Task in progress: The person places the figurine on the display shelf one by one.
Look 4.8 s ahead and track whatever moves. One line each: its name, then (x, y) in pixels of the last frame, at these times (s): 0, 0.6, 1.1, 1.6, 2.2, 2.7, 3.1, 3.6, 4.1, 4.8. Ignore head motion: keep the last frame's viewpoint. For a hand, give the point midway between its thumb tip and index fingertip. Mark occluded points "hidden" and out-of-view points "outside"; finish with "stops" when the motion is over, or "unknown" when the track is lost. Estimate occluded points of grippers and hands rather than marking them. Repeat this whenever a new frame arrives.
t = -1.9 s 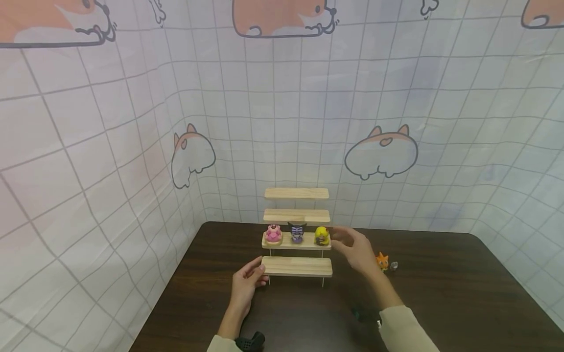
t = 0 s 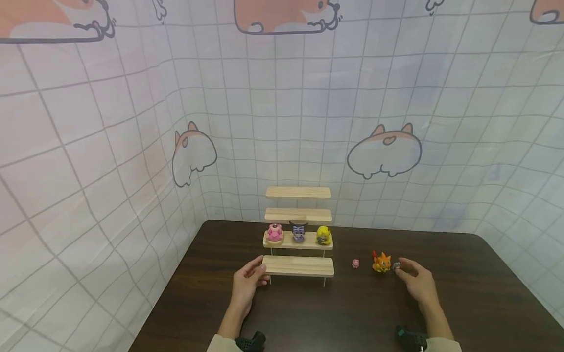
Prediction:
tiny gray figurine: (397, 266) (396, 266) (398, 264) (402, 255) (391, 244) (369, 242) (357, 244) (343, 248) (328, 256) (296, 258)
right hand: (393, 260) (391, 260) (392, 260) (395, 250) (385, 238) (364, 238) (353, 241) (339, 246) (323, 252) (293, 255)

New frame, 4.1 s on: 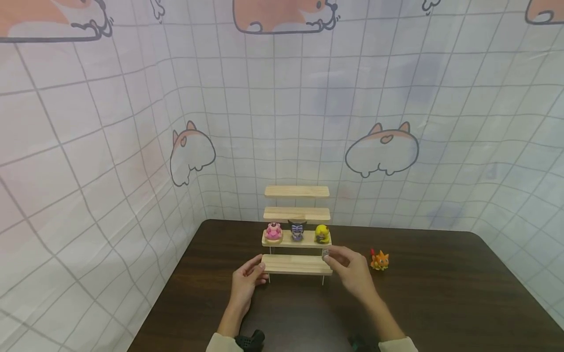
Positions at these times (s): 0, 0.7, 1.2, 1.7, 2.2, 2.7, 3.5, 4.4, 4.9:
tiny gray figurine: (326, 254) (295, 257) (283, 256) (277, 258) stops
right hand: (321, 251) (292, 254) (280, 252) (275, 254) (273, 255) (273, 255) (282, 258) (354, 243) (379, 243)

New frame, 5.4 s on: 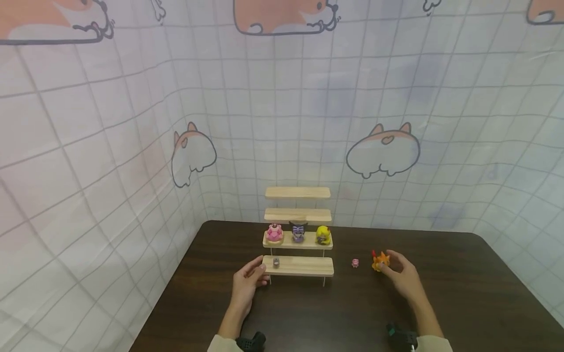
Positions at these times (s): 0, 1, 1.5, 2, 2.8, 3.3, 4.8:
orange spiky-haired figurine: (381, 261) (381, 261) (382, 260) (381, 254) (374, 244) (362, 244) (314, 263)
right hand: (377, 254) (377, 257) (378, 257) (378, 249) (372, 240) (359, 241) (313, 262)

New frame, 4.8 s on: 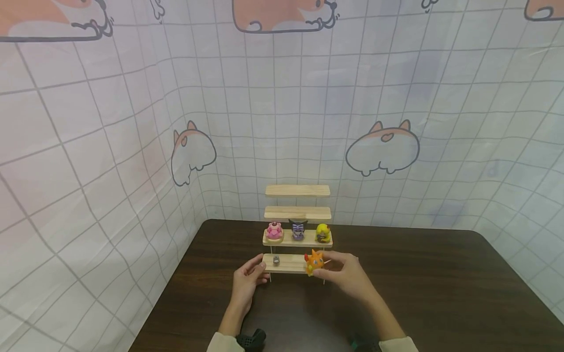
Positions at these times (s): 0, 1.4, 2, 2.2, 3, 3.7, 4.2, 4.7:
orange spiky-haired figurine: (314, 261) (298, 258) stops
right hand: (313, 259) (295, 253) (295, 252) (295, 251) (303, 253) (339, 247) (359, 243) (356, 251)

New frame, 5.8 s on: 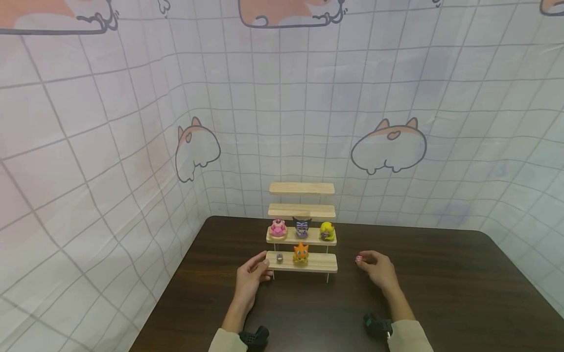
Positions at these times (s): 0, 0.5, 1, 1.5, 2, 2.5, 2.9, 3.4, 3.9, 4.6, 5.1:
tiny pink figurine: (359, 259) (359, 260) (360, 259) (361, 256) (360, 251) (355, 249) (352, 246) (342, 246) (334, 250) (327, 254) (327, 256)
right hand: (355, 254) (354, 255) (356, 255) (355, 251) (354, 246) (350, 243) (347, 242) (337, 243) (328, 246) (322, 251) (322, 252)

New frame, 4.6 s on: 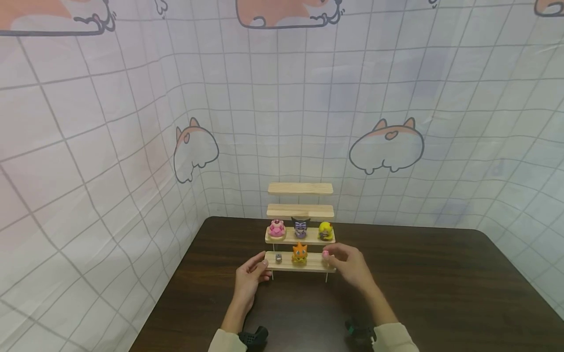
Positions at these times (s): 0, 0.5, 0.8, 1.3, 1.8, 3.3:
right hand: (321, 250) (320, 252) (320, 253) (319, 253) (319, 254) (338, 242)

